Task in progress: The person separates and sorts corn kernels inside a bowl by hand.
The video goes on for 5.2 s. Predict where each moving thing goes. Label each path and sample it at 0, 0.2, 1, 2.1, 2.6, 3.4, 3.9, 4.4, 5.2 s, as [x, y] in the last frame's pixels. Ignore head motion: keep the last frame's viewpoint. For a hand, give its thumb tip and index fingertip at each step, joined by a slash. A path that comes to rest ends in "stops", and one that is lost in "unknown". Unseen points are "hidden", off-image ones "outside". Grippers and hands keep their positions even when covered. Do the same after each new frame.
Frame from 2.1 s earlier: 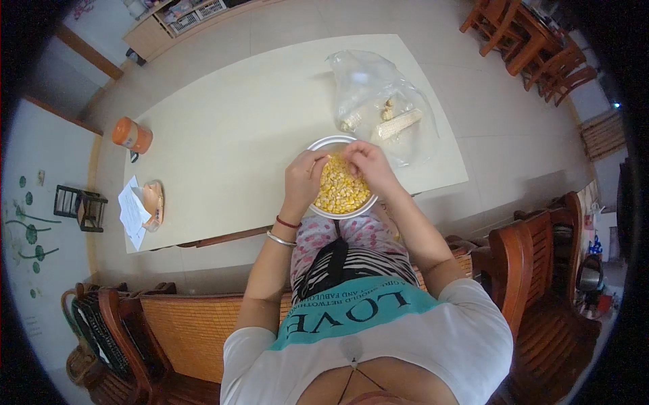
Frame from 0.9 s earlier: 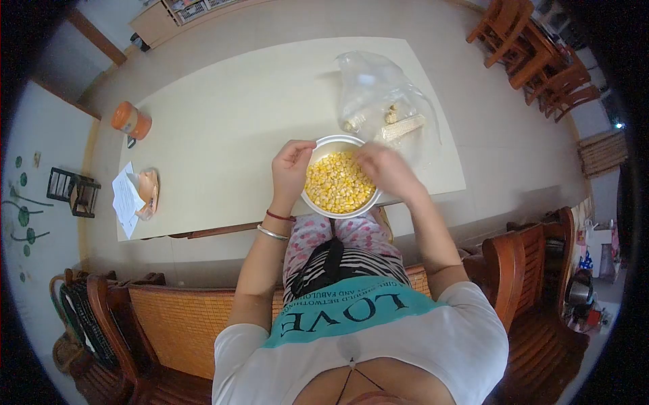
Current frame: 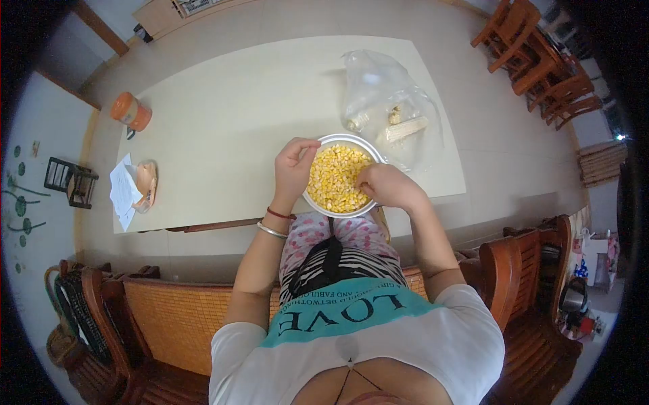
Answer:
left hand: [314, 149]/[318, 146] [318, 150]/[321, 148] [329, 159]/[331, 157] [342, 176]/[341, 174] [338, 151]/[339, 149] [338, 151]/[341, 150] [338, 153]/[340, 151] [326, 150]/[326, 149] [323, 153]/[324, 151]
right hand: [368, 188]/[364, 186] [368, 174]/[363, 171] [350, 176]/[352, 171] [378, 151]/[375, 146] [339, 161]/[340, 155] [342, 159]/[346, 158] [344, 158]/[347, 158] [433, 134]/[432, 137] [336, 177]/[337, 175]

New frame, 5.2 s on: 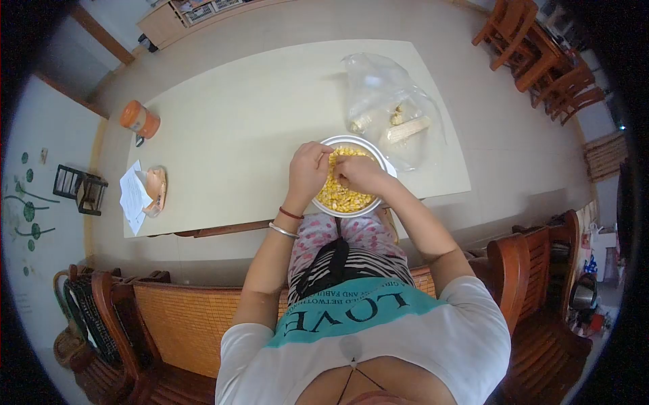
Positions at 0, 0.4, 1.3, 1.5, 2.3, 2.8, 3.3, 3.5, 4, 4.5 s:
left hand: [327, 154]/[328, 153] [339, 164]/[336, 159] [342, 168]/[337, 165] [343, 168]/[337, 165] [337, 163]/[334, 159] [340, 165]/[337, 161] [341, 165]/[338, 161] [340, 164]/[338, 160] stops
right hand: [341, 178]/[342, 176] [348, 163]/[352, 162] [350, 164]/[352, 163] [354, 161]/[354, 160] [377, 152]/[376, 149] [352, 162]/[353, 159] [349, 163]/[351, 159] [349, 161]/[351, 159] [347, 159]/[348, 155] [346, 163]/[345, 159]

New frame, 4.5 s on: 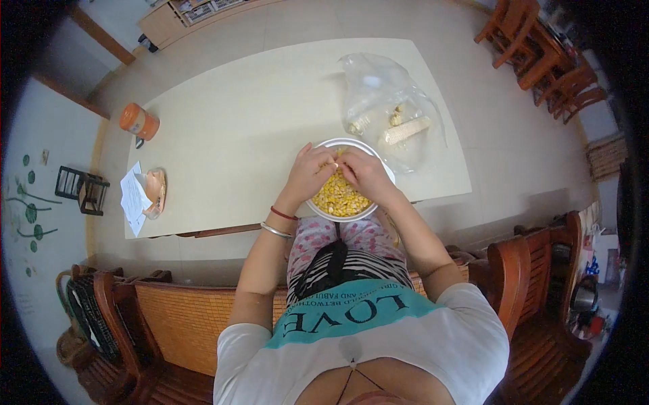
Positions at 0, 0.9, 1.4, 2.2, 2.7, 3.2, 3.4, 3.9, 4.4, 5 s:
left hand: [333, 166]/[333, 166] [331, 167]/[326, 166] [325, 159]/[322, 158] [319, 157]/[316, 157] stops
right hand: [342, 166]/[341, 162] [418, 138]/[420, 138] [417, 137]/[418, 131] [327, 172]/[327, 163] [336, 158]/[343, 161] [339, 152]/[337, 156] [349, 160]/[348, 159] [352, 175]/[352, 171] [329, 195]/[326, 189] [320, 189]/[316, 186]

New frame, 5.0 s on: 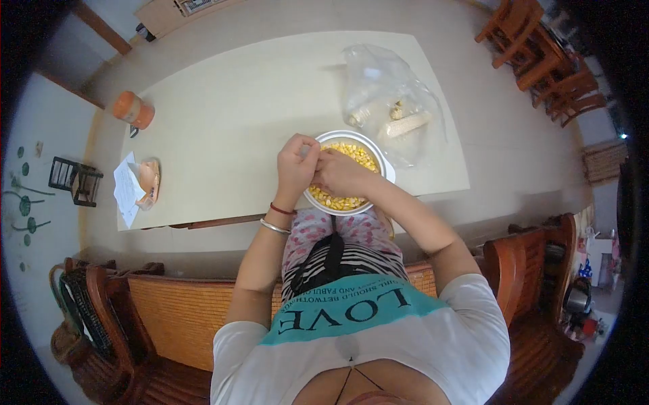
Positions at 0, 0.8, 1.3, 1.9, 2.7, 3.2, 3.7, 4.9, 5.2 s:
white bowl of corn kernels: [343, 173] [343, 173] [343, 173] [343, 173] [343, 173] [343, 173] [343, 173] [338, 152] [338, 149]
left hand: [316, 145]/[313, 145] [318, 147]/[315, 146] [316, 144]/[313, 146] [316, 146]/[312, 146] [316, 145]/[313, 145] [316, 145]/[313, 146] [315, 145]/[312, 146] [324, 161]/[323, 154] [299, 133]/[302, 115]
right hand: [319, 181]/[314, 178] [323, 174]/[323, 172] [357, 180]/[357, 175] [320, 179]/[320, 176] [338, 173]/[332, 168] [337, 193]/[328, 188] [372, 195]/[366, 195] [328, 148]/[322, 131] [320, 162]/[319, 157]

